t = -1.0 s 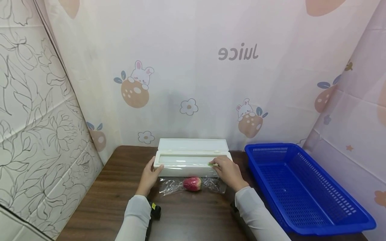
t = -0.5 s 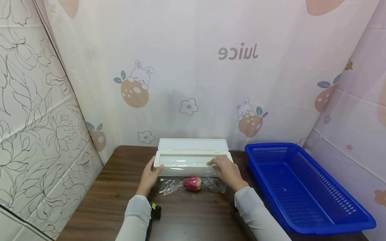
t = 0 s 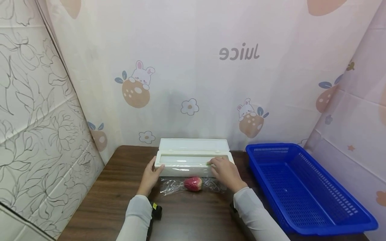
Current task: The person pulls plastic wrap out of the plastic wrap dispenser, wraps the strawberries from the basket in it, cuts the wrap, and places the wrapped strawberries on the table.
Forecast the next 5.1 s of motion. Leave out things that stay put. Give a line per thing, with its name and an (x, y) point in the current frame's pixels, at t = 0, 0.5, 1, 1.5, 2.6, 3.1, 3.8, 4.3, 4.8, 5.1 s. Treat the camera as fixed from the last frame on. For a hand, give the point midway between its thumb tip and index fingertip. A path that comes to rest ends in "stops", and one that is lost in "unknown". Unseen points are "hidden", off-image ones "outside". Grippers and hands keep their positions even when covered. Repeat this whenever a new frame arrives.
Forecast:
green slide cutter: (209, 163) (209, 163) (209, 163) (208, 163) (205, 163) (203, 163) stops
right hand: (216, 166) (213, 166) (213, 167) (212, 166) (210, 166) (209, 166) (207, 166) (205, 165) stops

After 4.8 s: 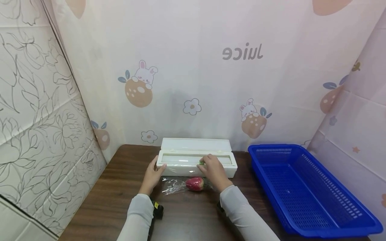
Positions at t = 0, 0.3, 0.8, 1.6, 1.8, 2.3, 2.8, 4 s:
green slide cutter: (202, 161) (202, 162) (202, 162) (200, 163) (199, 163) (197, 164) (195, 164) (193, 163)

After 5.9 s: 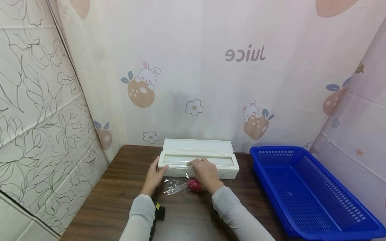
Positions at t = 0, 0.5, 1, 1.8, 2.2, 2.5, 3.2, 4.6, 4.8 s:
green slide cutter: (189, 164) (187, 163) (186, 164) (187, 163) (185, 163) (184, 163) (181, 163) stops
right hand: (197, 166) (195, 166) (193, 167) (191, 167) (190, 167) (189, 166) (187, 165) stops

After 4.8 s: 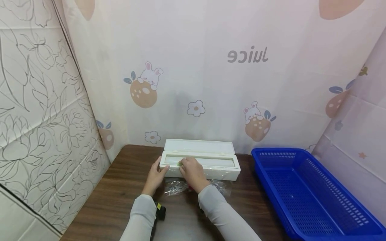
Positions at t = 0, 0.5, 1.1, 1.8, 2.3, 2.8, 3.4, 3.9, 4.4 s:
green slide cutter: (180, 163) (180, 163) (177, 163) (174, 163) (172, 163) (173, 164) (170, 164) (167, 163) (166, 163)
right hand: (185, 167) (185, 166) (183, 166) (181, 166) (179, 164) (179, 163) (177, 163) (175, 163) (173, 163)

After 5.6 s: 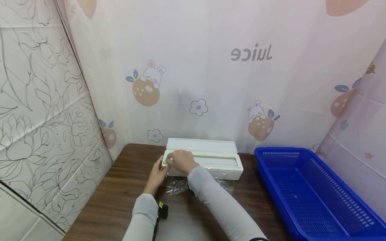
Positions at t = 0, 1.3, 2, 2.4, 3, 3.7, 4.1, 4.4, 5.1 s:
red strawberry: hidden (199, 185) (199, 185) (200, 185) (201, 185) (203, 195) (203, 201) stops
clear plastic wrap sheet: (182, 184) (182, 184) (199, 184) (201, 184) (201, 184) (205, 194) (206, 198) stops
left hand: (172, 160) (174, 158) (189, 177) (197, 183) (201, 185) (203, 195) (203, 199) (206, 197) (208, 202)
right hand: (172, 161) (206, 165) (214, 180) (213, 186) (212, 187) (215, 197) stops

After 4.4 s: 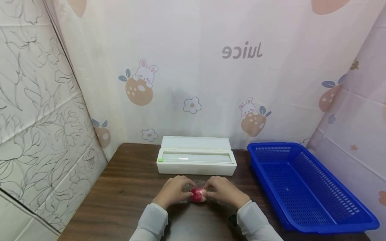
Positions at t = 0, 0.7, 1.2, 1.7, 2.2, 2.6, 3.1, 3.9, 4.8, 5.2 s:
right hand: (210, 193) (211, 193) (212, 194) (208, 194) (206, 193) (206, 191) (206, 189) (205, 186) stops

